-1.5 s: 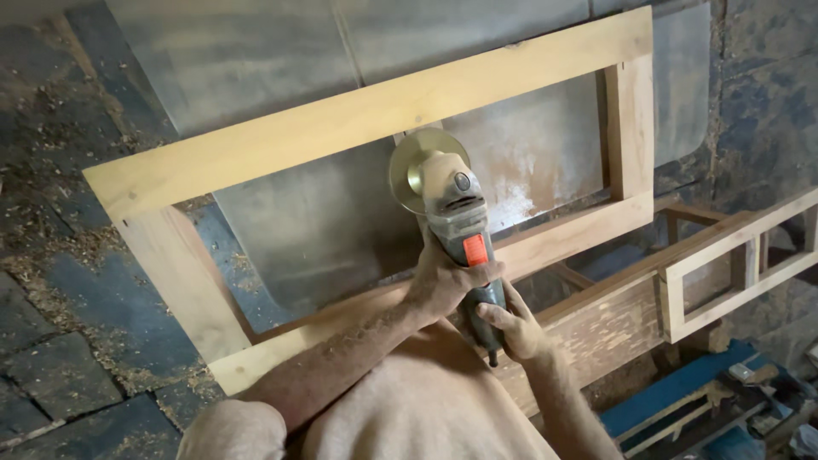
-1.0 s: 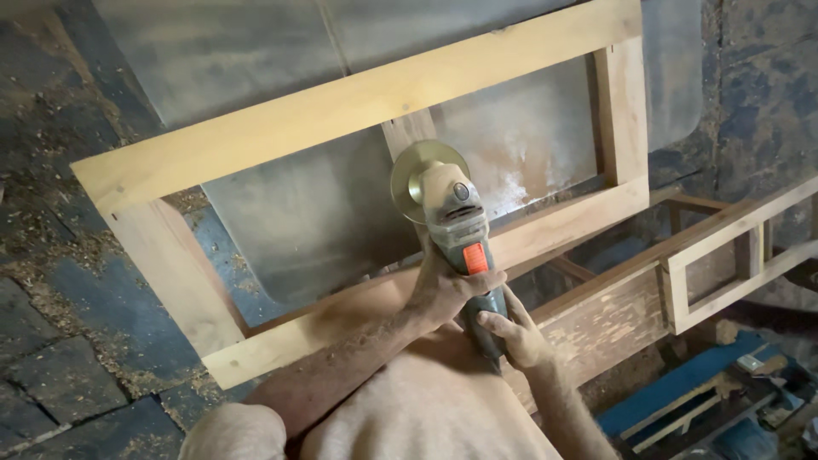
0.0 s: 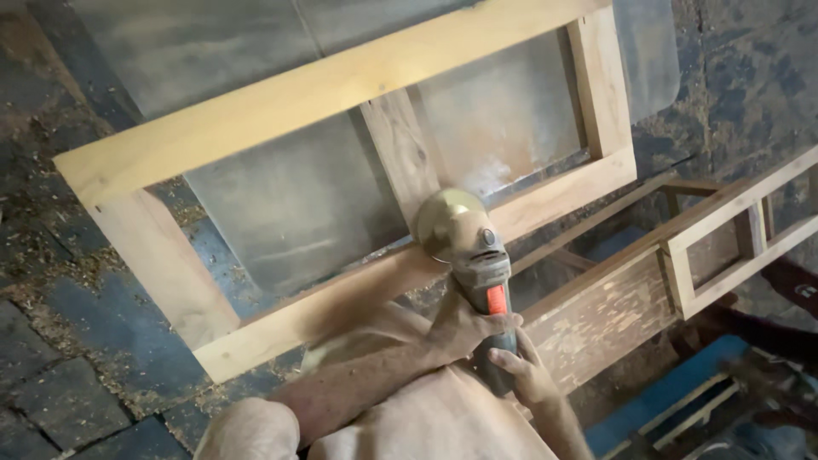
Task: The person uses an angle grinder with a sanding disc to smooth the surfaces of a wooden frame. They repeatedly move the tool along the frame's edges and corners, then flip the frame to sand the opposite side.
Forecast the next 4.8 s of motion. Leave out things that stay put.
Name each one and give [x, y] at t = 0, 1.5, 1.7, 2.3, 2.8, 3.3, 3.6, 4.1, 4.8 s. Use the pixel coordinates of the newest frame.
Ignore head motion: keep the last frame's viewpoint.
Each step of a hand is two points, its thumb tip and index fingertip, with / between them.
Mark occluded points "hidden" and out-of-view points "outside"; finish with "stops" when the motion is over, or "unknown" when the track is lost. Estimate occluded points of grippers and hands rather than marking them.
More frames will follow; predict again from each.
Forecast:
angle grinder with sanding disc: [483, 277] [456, 220] [461, 232] [487, 297] [490, 311] [426, 155] [407, 182] [422, 237] [451, 337]
left hand: [514, 318]/[495, 279] [491, 250]/[465, 207] [496, 265]/[470, 221] [520, 341]/[490, 287] [521, 357]/[489, 297] [455, 186]/[433, 150] [438, 207]/[409, 173] [453, 269]/[418, 226] [484, 386]/[459, 334]
right hand: [493, 353]/[485, 327] [473, 294]/[470, 264] [477, 305]/[475, 274] [493, 366]/[490, 334] [492, 379]/[490, 351] [439, 236]/[440, 223] [423, 259]/[424, 236] [437, 310]/[436, 278] [462, 404]/[464, 368]

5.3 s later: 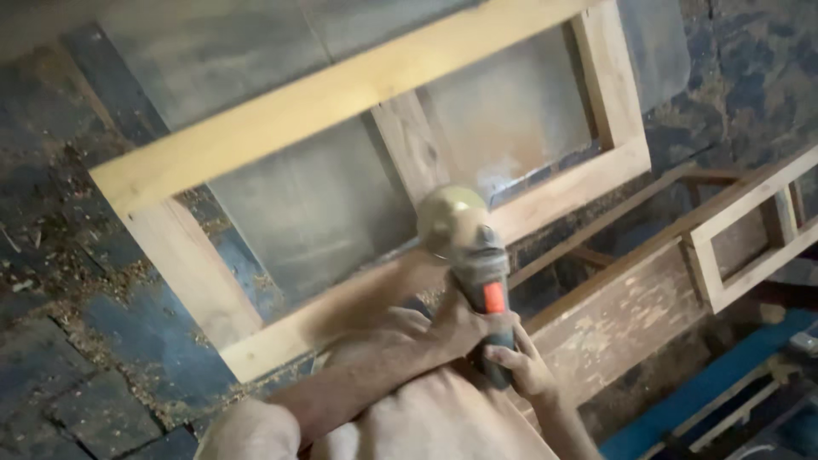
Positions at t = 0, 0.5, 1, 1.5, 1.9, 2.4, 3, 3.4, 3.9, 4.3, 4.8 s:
angle grinder with sanding disc: [482, 277] [431, 154] [435, 188] [450, 203] [467, 213] [497, 254] [437, 161] [453, 199] [490, 265] [524, 309] [472, 316]
left hand: [513, 318]/[475, 264] [465, 169]/[434, 139] [473, 207]/[437, 172] [491, 224]/[449, 185] [508, 240]/[465, 199] [531, 283]/[498, 239] [475, 182]/[442, 149] [494, 224]/[455, 185] [529, 303]/[503, 258] [554, 357]/[517, 299] [512, 350]/[492, 315]
right hand: [490, 349]/[487, 316] [457, 229]/[451, 207] [464, 258]/[457, 236] [479, 275]/[472, 245] [490, 285]/[483, 254] [506, 323]/[502, 296] [460, 233]/[454, 208] [479, 271]/[473, 245] [503, 332]/[498, 306] [521, 370]/[518, 341] [498, 376]/[493, 334]

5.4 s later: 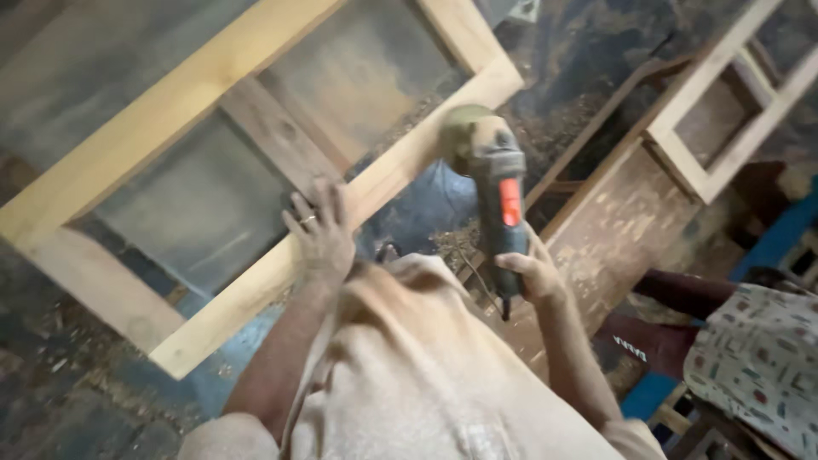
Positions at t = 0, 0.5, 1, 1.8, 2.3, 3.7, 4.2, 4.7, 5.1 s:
angle grinder with sanding disc: [497, 189] [448, 189] [480, 163] [541, 133] [437, 205] [300, 270] [484, 170] [482, 110] outside
wooden frame with middle crossbar: [284, 138] [290, 129] [263, 121] stops
left hand: [368, 232]/[343, 186] [380, 227]/[343, 186] [524, 181]/[492, 160] [583, 156]/[534, 132] [474, 231]/[432, 202] [334, 277]/[298, 262] [510, 199]/[480, 171] [507, 137]/[478, 107] outside
right hand: [499, 263]/[495, 217] [474, 263]/[467, 216] [510, 236]/[496, 195] [559, 202]/[545, 171] [475, 265]/[459, 232] [356, 317]/[328, 270] [489, 242]/[491, 202] [480, 178]/[484, 145] [430, 45]/[437, 12]

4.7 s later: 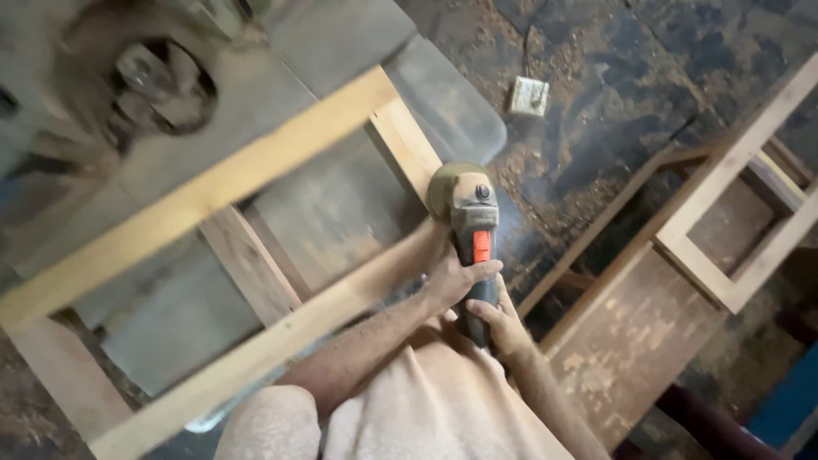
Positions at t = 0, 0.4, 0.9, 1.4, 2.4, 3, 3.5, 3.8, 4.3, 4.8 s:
angle grinder with sanding disc: [473, 235] [417, 118] [311, 178] [389, 127] [449, 313] [399, 373] [436, 305] [412, 247] [369, 146] [336, 131]
left hand: [495, 267]/[471, 231] [440, 145]/[419, 118] [340, 197]/[334, 183] [411, 155]/[392, 125] [457, 364]/[454, 317] [412, 424]/[409, 383] [443, 350]/[436, 293] [420, 286]/[413, 240] [383, 168]/[371, 137] [349, 148]/[337, 119]
right hand: [471, 304]/[478, 265] [413, 190]/[424, 154] [338, 247]/[347, 204] [388, 200]/[404, 158] [425, 389]/[453, 342] [384, 458]/[414, 395] [406, 376]/[429, 328] [390, 316]/[407, 281] [361, 215]/[374, 185] [338, 199]/[355, 173]

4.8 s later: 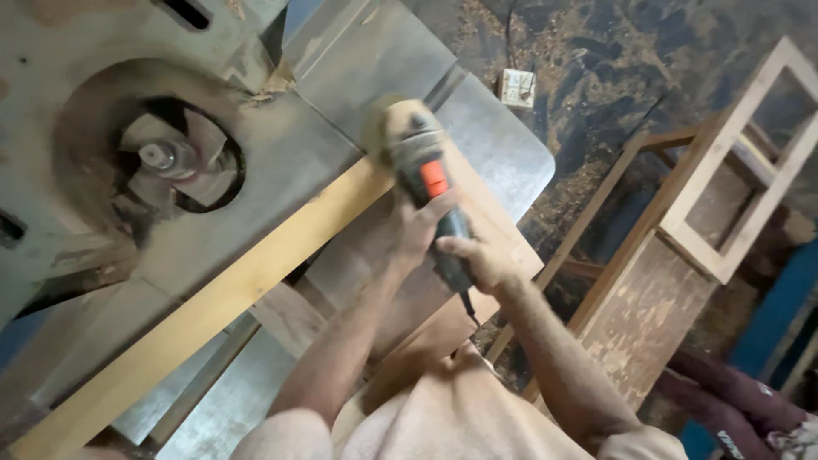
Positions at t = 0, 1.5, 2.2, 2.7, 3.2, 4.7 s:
angle grinder with sanding disc: [426, 174] [399, 261] [217, 389] [309, 319] [492, 160] [229, 401]
left hand: [453, 195]/[421, 160] [433, 275]/[393, 249] [252, 390]/[221, 372] [344, 332]/[302, 307] [528, 179]/[486, 150] [248, 423]/[220, 400]
right hand: [442, 246]/[440, 211] [441, 308]/[430, 280] [281, 430]/[267, 376] [366, 374]/[351, 320] [517, 221]/[497, 210] [299, 417]/[290, 384]

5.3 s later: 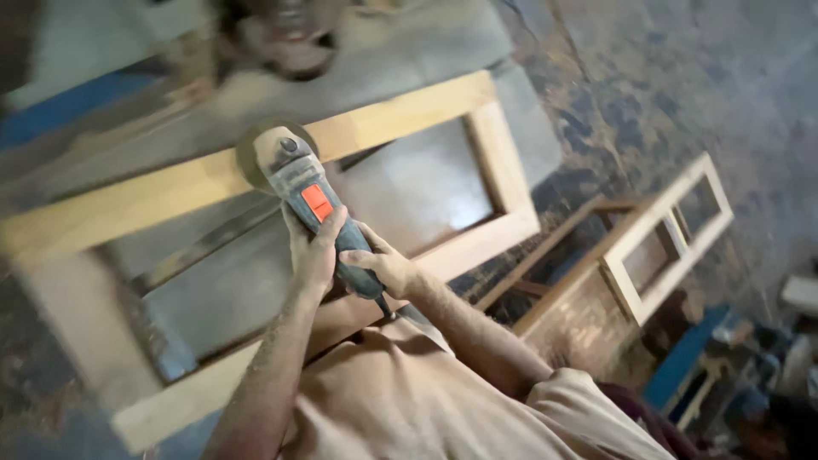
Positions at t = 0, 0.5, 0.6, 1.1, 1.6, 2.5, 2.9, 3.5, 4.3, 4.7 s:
angle grinder with sanding disc: [312, 197] [549, 156] [550, 147] [451, 139] [276, 176] [163, 246] [167, 257] [202, 298] [137, 253] [198, 351]
wooden frame with middle crossbar: [332, 235] [332, 235] [332, 235] [348, 221] [328, 199] stops
left hand: [340, 212]/[305, 187] [511, 221]/[488, 186] [437, 266]/[415, 237] [343, 318]/[305, 295] [306, 188]/[276, 178] [174, 249]/[149, 245] [174, 259]/[149, 260] [210, 290]/[170, 298] [136, 254]/[116, 267] [209, 340]/[175, 347]
right hand: [347, 255]/[341, 223] [542, 213]/[538, 185] [545, 202]/[539, 175] [458, 198]/[452, 175] [318, 238]/[309, 212] [242, 275]/[226, 249] [249, 275]/[238, 258] [278, 297]/[254, 265] [228, 252]/[219, 238] [281, 335]/[253, 308]

